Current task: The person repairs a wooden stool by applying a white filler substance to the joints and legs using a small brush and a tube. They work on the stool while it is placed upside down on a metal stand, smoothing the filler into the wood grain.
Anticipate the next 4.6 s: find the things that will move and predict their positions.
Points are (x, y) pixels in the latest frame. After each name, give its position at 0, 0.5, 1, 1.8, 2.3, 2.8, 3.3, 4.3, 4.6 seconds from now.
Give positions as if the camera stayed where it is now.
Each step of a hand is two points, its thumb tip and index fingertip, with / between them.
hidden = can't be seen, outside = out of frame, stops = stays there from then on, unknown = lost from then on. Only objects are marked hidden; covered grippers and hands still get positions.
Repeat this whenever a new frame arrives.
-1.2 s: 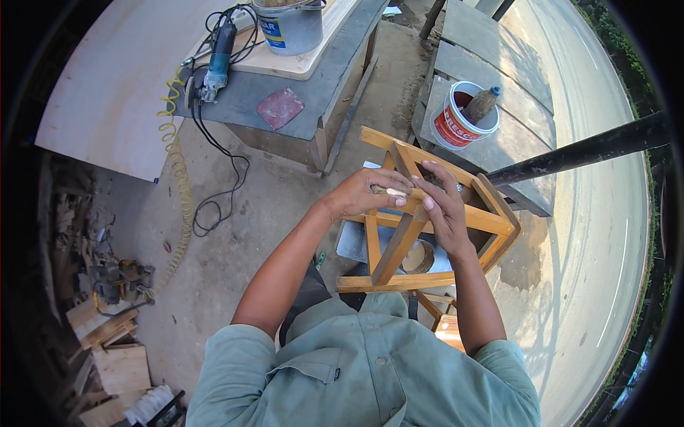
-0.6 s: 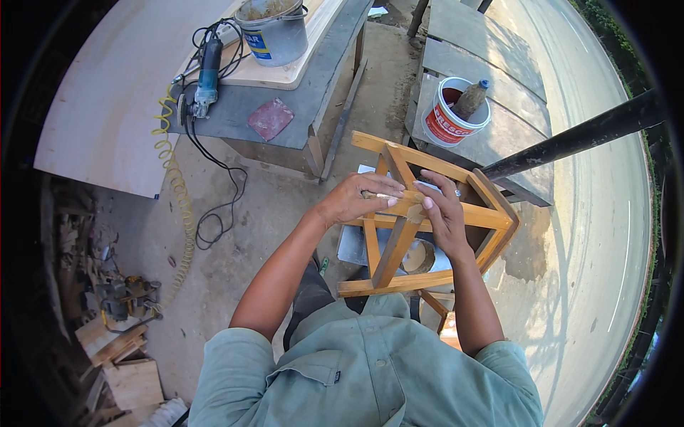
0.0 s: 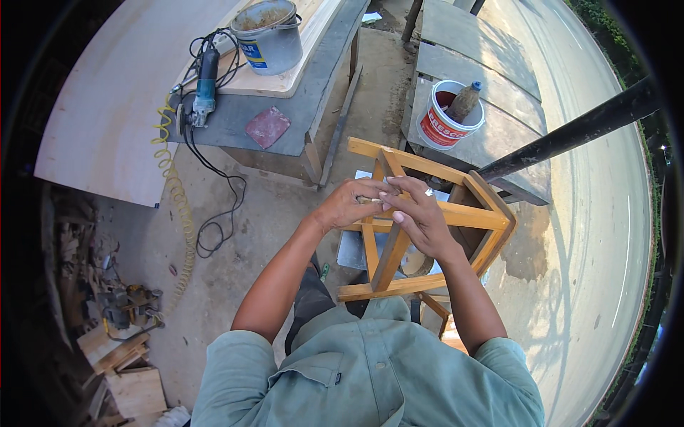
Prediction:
small white glue bottle: hidden hidden hidden hidden hidden (423, 260) (422, 212) (413, 213) (412, 212)
left hand: (387, 210)/(395, 200) (386, 210)/(395, 199) (382, 208)/(391, 198) (373, 212)/(381, 201) (381, 213)/(390, 202) (386, 216)/(395, 203) (386, 221)/(396, 190) (388, 226)/(398, 181) (388, 225)/(398, 181)
right hand: (396, 213)/(385, 197) (396, 210)/(381, 197) (434, 254)/(438, 255) (394, 259)/(391, 254) (405, 262)/(405, 258) (426, 266)/(425, 257) (416, 226)/(417, 214) (408, 218)/(412, 216) (408, 217)/(411, 216)

